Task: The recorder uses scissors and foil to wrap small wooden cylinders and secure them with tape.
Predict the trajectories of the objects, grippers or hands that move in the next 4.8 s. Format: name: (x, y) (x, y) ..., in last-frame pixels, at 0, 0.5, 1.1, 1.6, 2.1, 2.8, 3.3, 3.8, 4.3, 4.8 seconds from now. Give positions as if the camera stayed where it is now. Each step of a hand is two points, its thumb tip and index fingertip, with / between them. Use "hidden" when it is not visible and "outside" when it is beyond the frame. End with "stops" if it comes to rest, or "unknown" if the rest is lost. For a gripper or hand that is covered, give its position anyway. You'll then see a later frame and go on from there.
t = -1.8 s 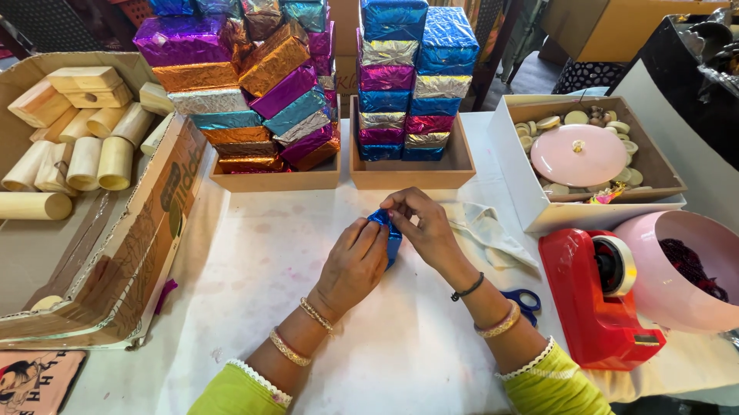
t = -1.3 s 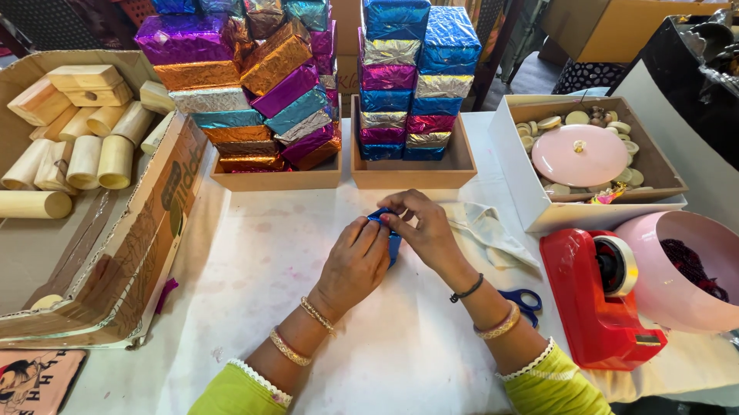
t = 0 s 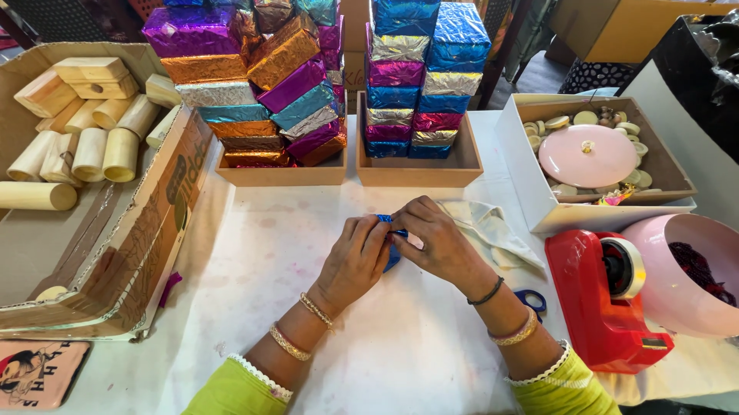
right hand: (396, 240)/(395, 227) (397, 241)/(395, 228) (399, 220)/(400, 213) (420, 214)/(419, 212) (596, 292)/(582, 290) (655, 327)/(659, 324) (647, 323)/(653, 321) (662, 341)/(663, 341) (645, 357)/(651, 359) (481, 266)/(482, 266)

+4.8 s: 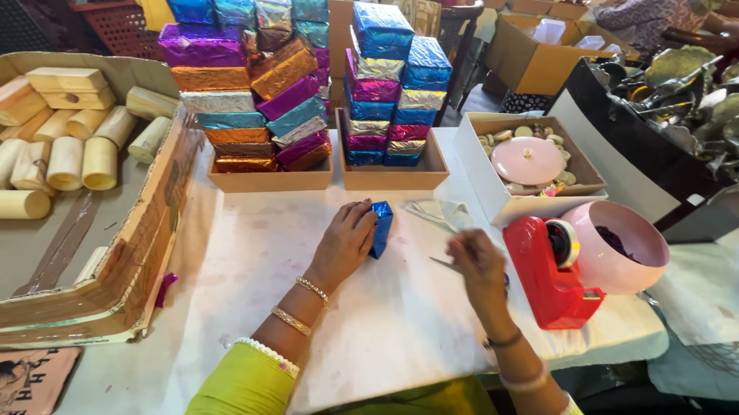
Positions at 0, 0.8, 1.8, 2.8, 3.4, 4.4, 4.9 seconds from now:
blue foil-wrapped block: (380, 227) (378, 227) (379, 228) (376, 220) (375, 220) (375, 208) (375, 225)
left hand: (373, 228)/(373, 213) (373, 230)/(375, 213) (373, 226)/(377, 205) (374, 230)/(374, 199) (373, 233)/(373, 200) (371, 225)/(341, 198) (382, 239)/(370, 224)
right hand: (454, 243)/(455, 243) (380, 209)/(388, 207) (380, 209)/(387, 203) (377, 228)/(385, 202) (375, 228)/(380, 207) (381, 214)/(403, 183) (379, 228)/(392, 192)

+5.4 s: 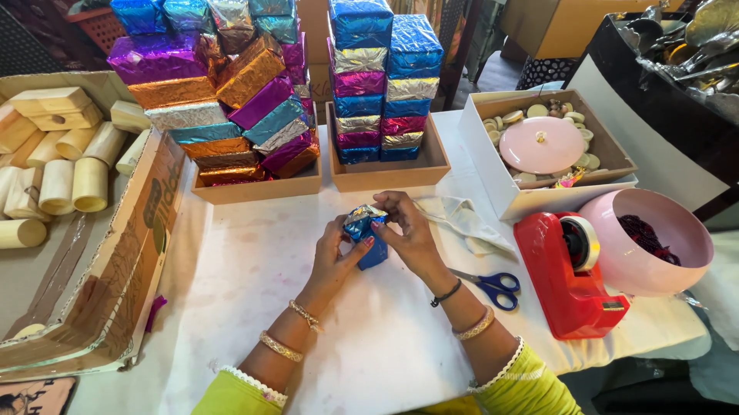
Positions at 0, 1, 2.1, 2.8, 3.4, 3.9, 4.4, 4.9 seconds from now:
left hand: (371, 242)/(360, 219) (380, 244)/(370, 225) (369, 239)/(359, 231) (373, 243)/(362, 234) (373, 243)/(362, 235) (377, 233)/(363, 232) (370, 225)/(362, 231) (370, 231)/(363, 225)
right hand: (375, 226)/(379, 198) (385, 212)/(390, 194) (381, 232)/(380, 216) (383, 231)/(390, 222) (383, 233)/(394, 204) (385, 223)/(393, 201) (380, 228)/(382, 212) (381, 233)/(379, 214)

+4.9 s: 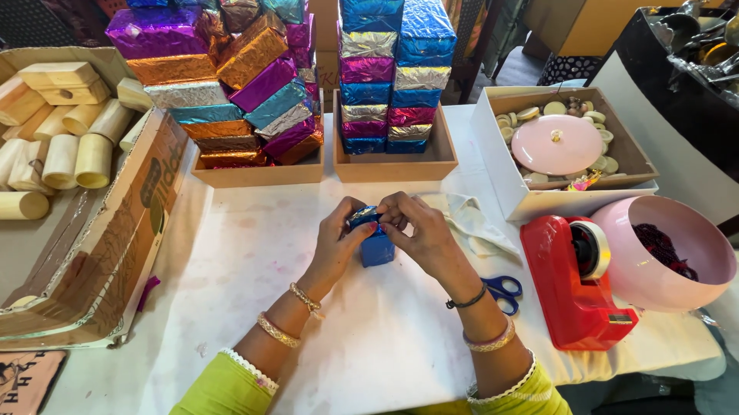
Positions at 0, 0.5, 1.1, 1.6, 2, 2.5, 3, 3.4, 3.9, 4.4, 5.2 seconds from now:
blue foil-wrapped block: (374, 237) (374, 239) (376, 240) (378, 239) (386, 237) (388, 230) (389, 228) (389, 227) (391, 235) stops
left hand: (373, 225)/(367, 218) (369, 217)/(359, 219) (369, 218)/(360, 214) (371, 220)/(363, 210) (384, 234)/(384, 224) (402, 263)/(404, 246) (397, 262)/(403, 244) (397, 262)/(400, 240) (382, 241)/(378, 224) (380, 243)/(383, 232) (379, 234)/(375, 206)
right hand: (385, 228)/(384, 209) (383, 228)/(383, 209) (384, 228)/(384, 209) (385, 228)/(385, 208) (388, 228)/(388, 204) (400, 214)/(389, 199) (405, 202)/(402, 200) (398, 208)/(402, 199) (406, 214)/(407, 198) (402, 222)/(405, 200) (395, 228)/(401, 203)

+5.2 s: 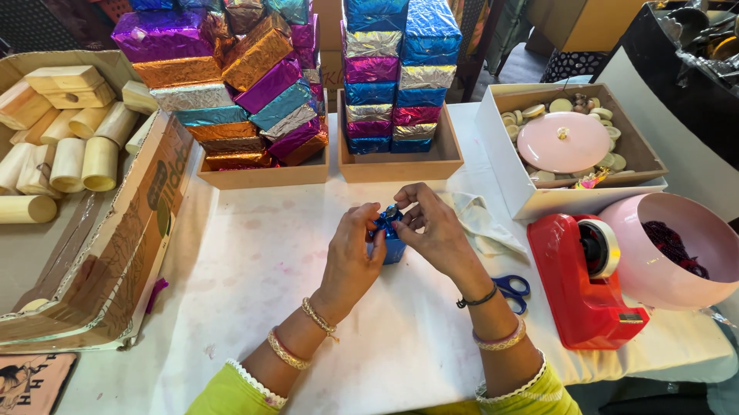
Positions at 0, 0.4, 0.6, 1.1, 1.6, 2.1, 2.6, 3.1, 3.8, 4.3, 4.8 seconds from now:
left hand: (380, 233)/(376, 205) (381, 231)/(378, 207) (376, 224)/(376, 204) (383, 221)/(380, 197) (380, 223)/(385, 205) (378, 225)/(384, 209) (379, 225)/(381, 217) (379, 227)/(379, 220) (378, 226)/(378, 219) (392, 237)/(384, 215) (375, 224)/(369, 203)
right hand: (396, 227)/(402, 202) (399, 223)/(398, 203) (399, 220)/(394, 202) (401, 219)/(394, 203) (398, 221)/(395, 207) (397, 224)/(398, 216) (398, 226)/(398, 219) (396, 226)/(398, 217) (396, 221)/(396, 214) (401, 227)/(405, 206) (414, 214)/(415, 198)

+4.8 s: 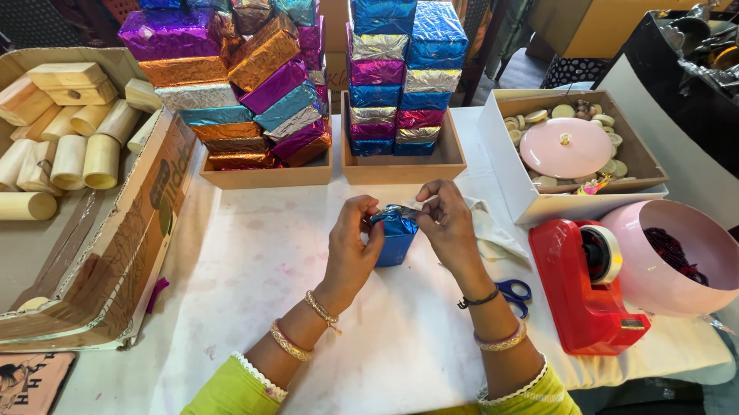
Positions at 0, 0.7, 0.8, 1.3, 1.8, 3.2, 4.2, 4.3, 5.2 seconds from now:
left hand: (381, 225)/(375, 204) (403, 244)/(382, 197) (403, 249)/(384, 198) (406, 267)/(396, 205) (408, 265)/(392, 203) (408, 244)/(400, 192) (402, 209)/(403, 190) (401, 205)/(402, 188) (389, 226)/(384, 222)
right hand: (419, 215)/(421, 199) (409, 221)/(412, 201) (408, 223)/(411, 207) (414, 235)/(412, 214) (408, 226)/(412, 216) (428, 196)/(435, 187) (409, 226)/(410, 202) (409, 228)/(408, 204) (408, 228)/(407, 212)

